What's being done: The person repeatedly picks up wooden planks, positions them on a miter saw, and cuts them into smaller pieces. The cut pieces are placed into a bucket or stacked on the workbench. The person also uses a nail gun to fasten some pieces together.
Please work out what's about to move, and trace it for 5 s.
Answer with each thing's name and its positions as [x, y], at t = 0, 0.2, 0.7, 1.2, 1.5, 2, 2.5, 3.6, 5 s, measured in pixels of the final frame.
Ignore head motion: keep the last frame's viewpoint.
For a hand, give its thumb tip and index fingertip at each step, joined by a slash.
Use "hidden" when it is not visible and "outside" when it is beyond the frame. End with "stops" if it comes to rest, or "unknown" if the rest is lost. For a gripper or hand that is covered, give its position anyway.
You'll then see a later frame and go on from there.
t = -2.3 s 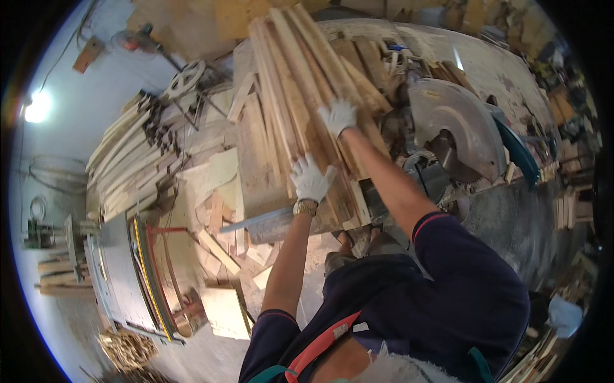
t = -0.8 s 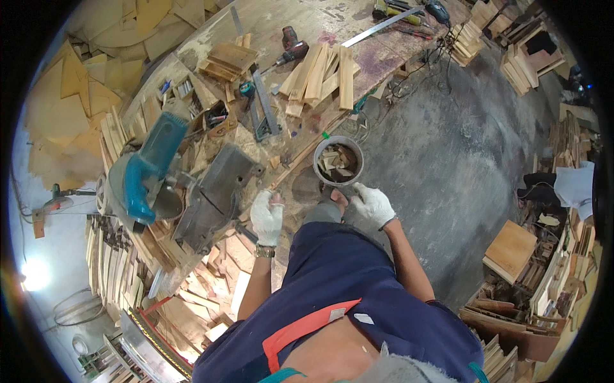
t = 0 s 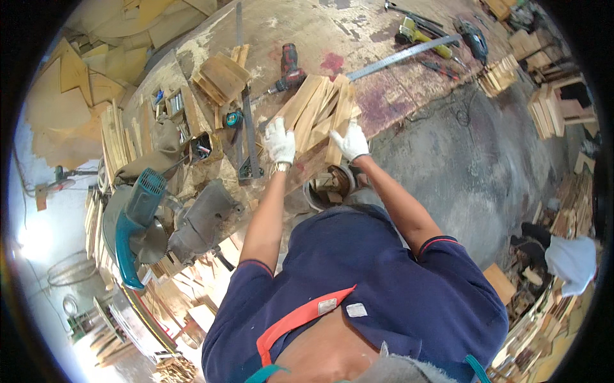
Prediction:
bunch of short wooden slats: [341, 123] [340, 118] [379, 106] [408, 87] [407, 86] [421, 82] [429, 87] [418, 81] [422, 80]
bunch of short wooden slats: hidden [325, 134] [325, 134] [325, 134] [327, 128] [345, 117] [409, 101] [417, 77] [423, 79]
bunch of short wooden slats: [301, 110] [307, 101] [304, 117] [308, 110] [315, 105] [315, 105] [315, 105] [311, 115] [296, 170]
left hand: [291, 130]/[279, 121] [303, 133]/[291, 125] [371, 142]/[363, 134] [311, 132]/[299, 116] [322, 147]/[313, 125] [351, 136]/[336, 124] [397, 128]/[380, 110] [309, 138]/[294, 124] [308, 187]/[294, 183]
right hand: [332, 132]/[355, 119] [330, 130]/[347, 116] [371, 116]/[370, 116] [408, 99]/[411, 83] [406, 99]/[411, 83] [406, 91]/[415, 76] [404, 98]/[408, 91] [413, 86]/[420, 65] [303, 112]/[290, 111]

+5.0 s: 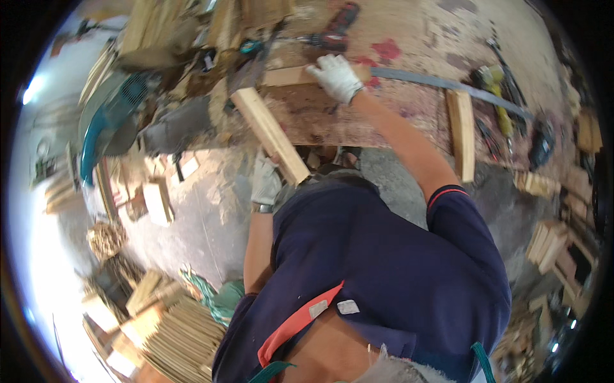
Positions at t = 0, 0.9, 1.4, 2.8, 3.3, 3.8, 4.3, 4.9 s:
long wooden plank with split end: hidden hidden hidden hidden hidden [116, 108] [109, 113] [113, 169]
bunch of short wooden slats: [271, 136] [371, 110] [429, 118] [436, 125] stops
short flat wooden slat: [312, 75] [438, 117] [433, 133] hidden hidden hidden hidden hidden
left hand: [276, 154]/[271, 139] [368, 129]/[362, 110] [395, 161]/[389, 133] [204, 246]/[208, 241] [152, 198]/[157, 192] [133, 152]/[137, 147] [131, 148]/[133, 147] [136, 227]/[140, 219]
right hand: [323, 77]/[311, 69] [420, 128]/[436, 118] [409, 130]/[434, 119] [206, 201]/[204, 186] [176, 192]/[179, 185] [165, 190]/[167, 181] [159, 191]/[162, 180] [117, 154]/[123, 154]

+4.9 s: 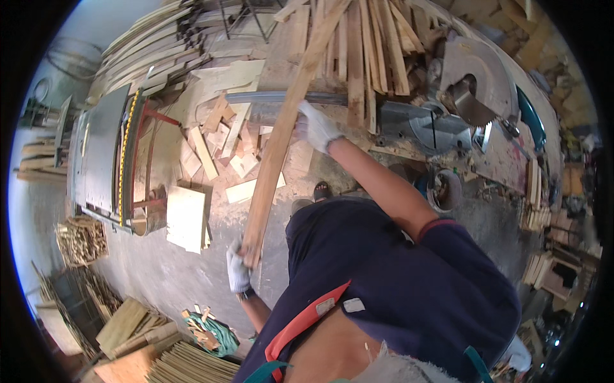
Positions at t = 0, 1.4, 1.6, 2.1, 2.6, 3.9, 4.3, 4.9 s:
long wooden plank with split end: [286, 120] [503, 258] [505, 242] [483, 213] [466, 154] [456, 130] [454, 129] [461, 132]
bundle of long wooden planks: [363, 48] [367, 40] [358, 30] [374, 69] stops
left hand: [246, 249]/[247, 237] [336, 101]/[318, 98] [328, 82]/[311, 81] [333, 108]/[331, 103] [406, 151]/[407, 141] [392, 129]/[385, 103] [387, 127]/[380, 102] [398, 124]/[388, 99]
right hand: [298, 102]/[290, 111] [534, 279]/[533, 266] [543, 266]/[543, 254] [528, 225]/[526, 216] [493, 156]/[488, 150] [468, 135]/[463, 137] [465, 138]/[461, 138] [524, 100]/[521, 81]

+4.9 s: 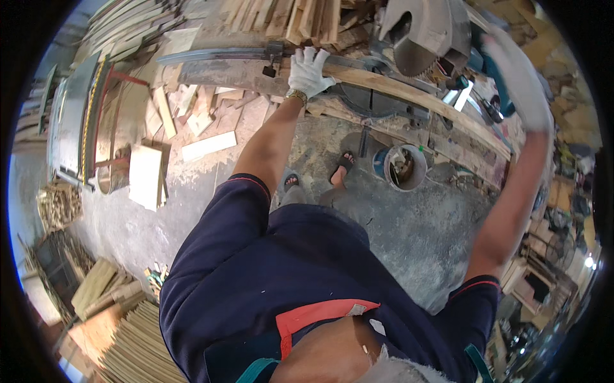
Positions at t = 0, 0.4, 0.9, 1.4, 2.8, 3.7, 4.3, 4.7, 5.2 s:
miter saw with teal handle: [451, 43] [441, 70] [422, 84] [420, 83] [451, 50] [455, 51] [441, 49] [435, 61] [419, 80]
long wooden plank with split end: [408, 93] [408, 96] [369, 83] [367, 80] [462, 116] stops
short brown wood piece: hidden hidden hidden hidden [294, 94] [324, 72] [333, 74] stops
left hand: [336, 81]/[324, 53] [339, 77]/[326, 49] [337, 76]/[328, 50] [336, 77]/[328, 51] [305, 101]/[304, 94] [340, 73]/[334, 78] [327, 81]/[308, 43] [315, 79]/[306, 41] [330, 81]/[319, 51]
right hand: [492, 48]/[493, 31] [461, 90]/[464, 75] [423, 124]/[437, 121] [419, 130]/[432, 122] [462, 43]/[466, 42] [468, 48]/[473, 43] [471, 56]/[484, 45] [459, 97]/[473, 73] [422, 133]/[436, 126]

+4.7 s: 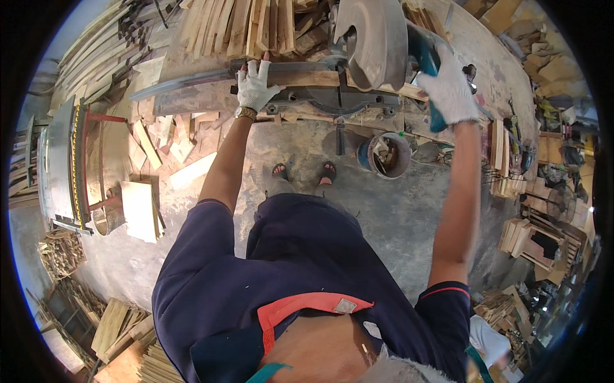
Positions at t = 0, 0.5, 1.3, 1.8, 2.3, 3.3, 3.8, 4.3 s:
miter saw with teal handle: [391, 48] [380, 69] [375, 74] [389, 54] [420, 30] stops
long wooden plank with split end: [413, 91] [413, 91] [413, 91] [413, 91] [413, 91] [450, 121] [408, 134] [388, 129]
short brown wood piece: [296, 79] [297, 80] [295, 76] [302, 79] [328, 128] [452, 115] [466, 128] [480, 135]
left hand: [282, 88]/[267, 53] [297, 87]/[282, 60] [297, 89]/[282, 64] [298, 89]/[281, 61] [300, 145]/[292, 123] [357, 132]/[353, 107] [290, 168]/[287, 149] [272, 158]/[264, 142]
right hand: [422, 77]/[433, 50] [394, 120]/[407, 110] [383, 130]/[397, 122] [420, 89]/[430, 73] [407, 90]/[413, 85] [457, 141]/[448, 135] [469, 150]/[460, 141] [474, 147]/[465, 140]

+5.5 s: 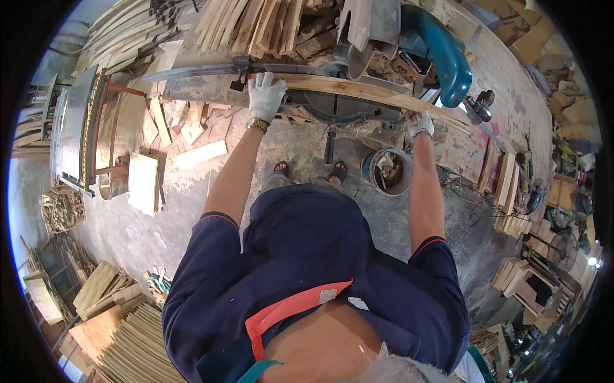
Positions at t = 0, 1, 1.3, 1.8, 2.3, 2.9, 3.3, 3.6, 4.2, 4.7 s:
long wooden plank with split end: [365, 92] [364, 92] [364, 92] [367, 93] [392, 109] [420, 176] [401, 194] [401, 190] [398, 189] [408, 201]
left hand: [285, 91]/[280, 83] [282, 91]/[282, 82] [284, 88]/[283, 81] [284, 90]/[283, 83] [284, 96]/[279, 76] [286, 119]/[291, 96] [262, 142]/[262, 121] [256, 149]/[256, 134] [256, 160]/[255, 145] [260, 162]/[263, 148]
right hand: [423, 107]/[419, 109] [420, 104]/[419, 103] [421, 105]/[419, 104] [419, 105]/[416, 105] [425, 124]/[421, 121] [467, 211]/[456, 176] [464, 213]/[455, 201] [463, 196]/[453, 180] [457, 184]/[446, 177] [456, 208]/[452, 189]

